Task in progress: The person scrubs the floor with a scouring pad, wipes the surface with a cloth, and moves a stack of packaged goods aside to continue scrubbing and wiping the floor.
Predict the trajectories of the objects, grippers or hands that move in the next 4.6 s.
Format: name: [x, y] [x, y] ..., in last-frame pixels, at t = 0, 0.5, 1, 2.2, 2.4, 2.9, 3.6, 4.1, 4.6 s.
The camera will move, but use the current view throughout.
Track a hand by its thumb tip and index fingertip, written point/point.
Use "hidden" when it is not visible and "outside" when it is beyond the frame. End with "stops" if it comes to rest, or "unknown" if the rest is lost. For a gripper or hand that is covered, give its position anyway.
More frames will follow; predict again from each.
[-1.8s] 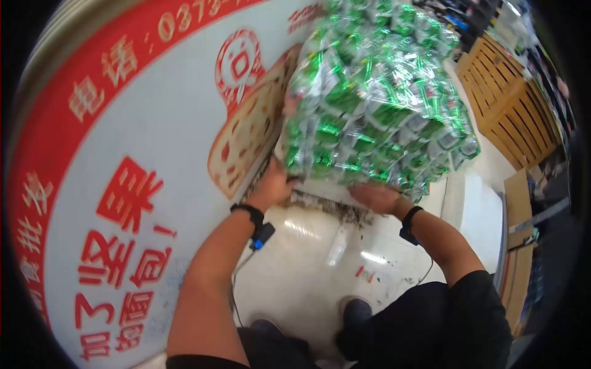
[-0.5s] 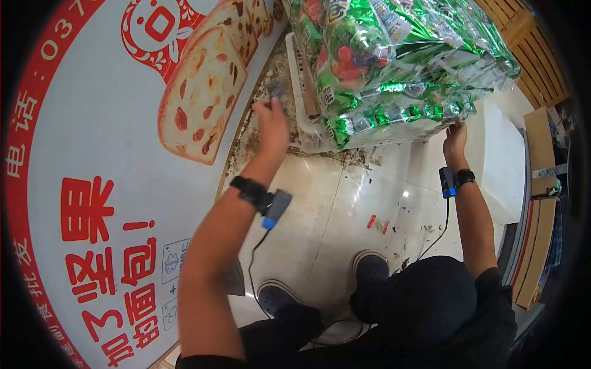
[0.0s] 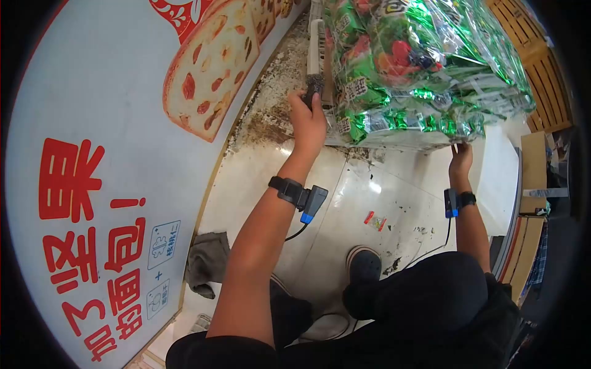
white crate stacked with green packaged goods: [411, 78] [438, 107] [462, 124] [450, 117] stops
dark steel scouring pad: [314, 88] [352, 128] [384, 122] [263, 243] [266, 217] [283, 173] [264, 133] [280, 171] [264, 146]
left hand: [316, 94]/[306, 92] [353, 135]/[342, 130] [389, 130]/[378, 124] [264, 253]/[254, 240] [273, 225]/[264, 212] [280, 183]/[281, 175] [258, 137]/[261, 135] [272, 179]/[274, 177] [258, 150]/[260, 148]
right hand: [465, 143]/[461, 135] [478, 190]/[475, 182] [479, 220]/[477, 210] [290, 235]/[277, 220] [282, 224]/[272, 212] [292, 176]/[288, 171] [269, 136]/[268, 133] [285, 174]/[283, 170] [269, 150]/[268, 148]

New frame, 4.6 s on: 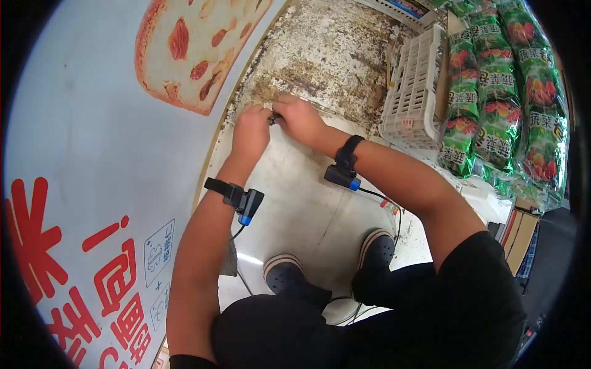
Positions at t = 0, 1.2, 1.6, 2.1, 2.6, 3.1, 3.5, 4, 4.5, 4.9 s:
dark steel scouring pad: [274, 117] [287, 199] [303, 148] [301, 132] [317, 159] [326, 177] [283, 102] [292, 132] [291, 123] [291, 115]
left hand: [266, 122]/[269, 120] [285, 206]/[288, 202] [297, 159]/[298, 156] [292, 137]/[295, 137] [306, 168]/[310, 163] [317, 188]/[318, 186] [273, 109]/[276, 106] [283, 135]/[285, 133] [284, 126]/[286, 123] [287, 120]/[287, 115]
right hand: [280, 122]/[279, 120] [300, 201]/[295, 198] [314, 155]/[312, 151] [309, 136]/[308, 133] [325, 163]/[323, 158] [334, 182]/[330, 177] [290, 109]/[289, 106] [300, 134]/[298, 131] [300, 126]/[300, 121] [299, 117]/[294, 112]

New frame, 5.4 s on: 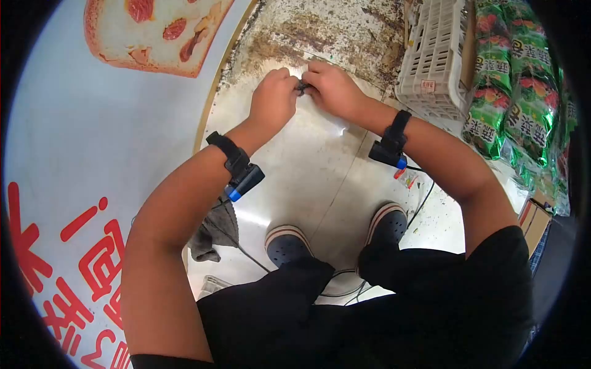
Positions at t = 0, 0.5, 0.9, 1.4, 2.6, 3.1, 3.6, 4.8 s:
dark steel scouring pad: [301, 87] [293, 68] [292, 54] [300, 81] [296, 85] [298, 91] [296, 72] [301, 78]
left hand: [293, 90]/[294, 87] [284, 73]/[284, 70] [281, 58]/[283, 52] [289, 82]/[291, 79] [288, 83]/[290, 78] [292, 91]/[292, 87] [288, 74]/[287, 69] [294, 77]/[292, 75]
right hand: [309, 88]/[306, 83] [302, 72]/[299, 66] [298, 58]/[294, 53] [305, 79]/[302, 75] [305, 83]/[300, 80] [306, 86]/[305, 84] [302, 72]/[299, 68] [311, 80]/[310, 77]

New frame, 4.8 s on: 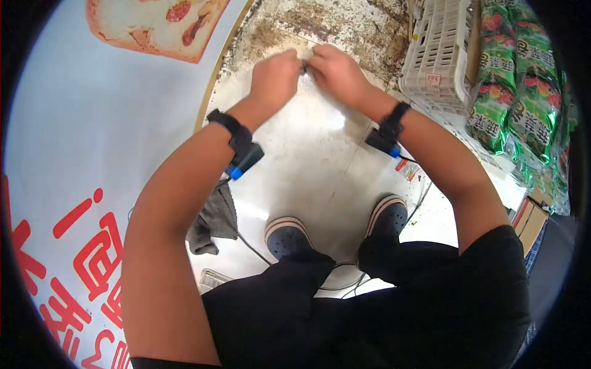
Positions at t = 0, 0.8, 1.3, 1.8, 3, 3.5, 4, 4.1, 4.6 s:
dark steel scouring pad: [305, 66] [316, 64] [315, 69] [313, 84] [308, 80] [277, 32] [266, 38] [267, 38] [272, 63]
left hand: [297, 66]/[296, 63] [310, 63]/[309, 60] [305, 70]/[308, 64] [307, 82]/[307, 78] [300, 77]/[303, 73] [267, 31]/[272, 25] [256, 38]/[260, 33] [256, 37]/[260, 32] [261, 62]/[263, 60]
right hand: [315, 69]/[314, 66] [325, 63]/[324, 60] [325, 69]/[319, 65] [324, 81]/[318, 78] [317, 78]/[314, 75] [286, 30]/[279, 29] [277, 39]/[267, 35] [276, 37]/[267, 33] [281, 63]/[275, 60]

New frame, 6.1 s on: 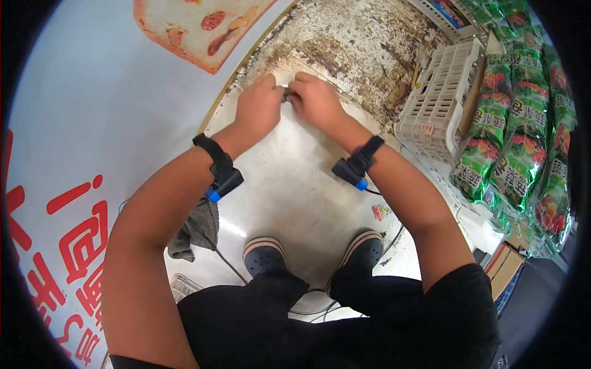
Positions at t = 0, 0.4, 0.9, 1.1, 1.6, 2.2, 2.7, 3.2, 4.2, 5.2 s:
dark steel scouring pad: [287, 94] [293, 47] [291, 94] [286, 53] [281, 103] [284, 55] [283, 143] [364, 93] [275, 98] [270, 104]
small red and clear wrapper: [381, 212] [381, 212] [381, 212] [381, 212] [381, 212] [381, 212] [381, 212] [381, 212] [368, 102] [366, 142]
left hand: [277, 94]/[278, 92] [280, 48]/[283, 46] [281, 95]/[282, 94] [277, 55]/[279, 53] [274, 105]/[274, 103] [274, 59]/[276, 55] [275, 147]/[276, 142] [368, 95]/[360, 86] [259, 108]/[257, 102] [255, 112]/[252, 106]
right hand: [293, 93]/[292, 91] [295, 48]/[291, 46] [300, 96]/[296, 94] [291, 54]/[288, 53] [291, 104]/[288, 102] [288, 58]/[284, 56] [291, 148]/[288, 142] [367, 98]/[359, 93] [370, 115]/[374, 101] [367, 141]/[370, 127]

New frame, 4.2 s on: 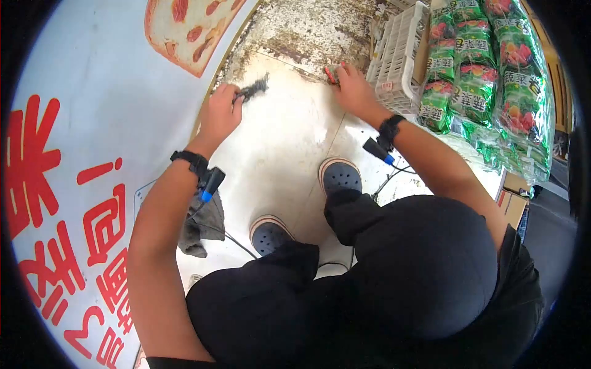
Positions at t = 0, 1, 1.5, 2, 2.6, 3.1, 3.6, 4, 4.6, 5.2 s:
dark steel scouring pad: [252, 89] [249, 95] [264, 92] [266, 95] [240, 59] [243, 67] [246, 45] [239, 69] [241, 80] [227, 98]
small red and clear wrapper: [330, 76] [336, 107] [379, 166] [376, 174] [376, 174] [376, 174] [376, 174] [376, 174] [376, 174] hidden
left hand: [241, 99]/[238, 95] [238, 104]/[235, 99] [253, 102]/[251, 100] [254, 103]/[252, 102] [243, 70]/[236, 67] [242, 76]/[241, 76] [246, 56]/[246, 56] [241, 78]/[241, 79] [243, 87]/[240, 89] [228, 107]/[227, 106]
right hand: [337, 88]/[337, 75] [339, 110]/[338, 97] [382, 171]/[386, 166] [315, 119]/[309, 106] [254, 54]/[249, 50] [251, 63]/[242, 60] [249, 44]/[246, 41] [248, 66]/[243, 62] [251, 76]/[245, 73] [235, 92]/[230, 90]

